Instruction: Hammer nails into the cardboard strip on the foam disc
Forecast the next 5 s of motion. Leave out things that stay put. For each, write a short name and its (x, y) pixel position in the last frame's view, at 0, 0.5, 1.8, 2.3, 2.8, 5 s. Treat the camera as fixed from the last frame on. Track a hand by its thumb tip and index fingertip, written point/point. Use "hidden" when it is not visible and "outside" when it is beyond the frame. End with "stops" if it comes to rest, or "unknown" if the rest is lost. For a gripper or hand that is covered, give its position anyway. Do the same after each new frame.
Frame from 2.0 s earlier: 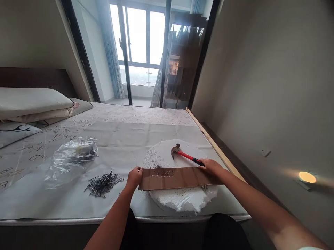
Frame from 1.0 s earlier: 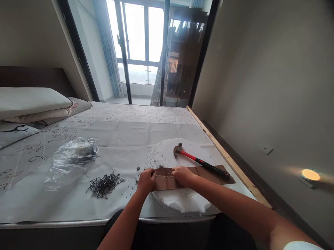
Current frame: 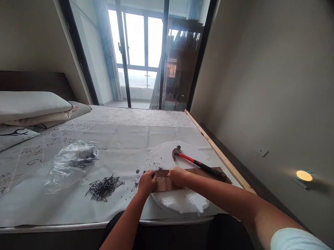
left hand: (155, 175)/(157, 176) (156, 178)/(158, 178) (163, 172)/(163, 172) (163, 173)/(162, 172) (162, 172)/(161, 172) (156, 171)/(154, 169)

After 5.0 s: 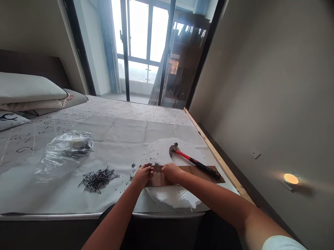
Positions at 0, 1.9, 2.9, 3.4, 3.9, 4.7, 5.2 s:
left hand: (152, 166)/(150, 164) (153, 169)/(151, 164) (154, 173)/(155, 167) (150, 171)/(151, 165) (147, 163)/(150, 165) (143, 168)/(144, 167) unknown
right hand: (164, 178)/(164, 175) (161, 178)/(162, 176) (158, 172)/(160, 170) (160, 176)/(162, 175) (160, 180)/(161, 178) (156, 179)/(158, 176) unknown

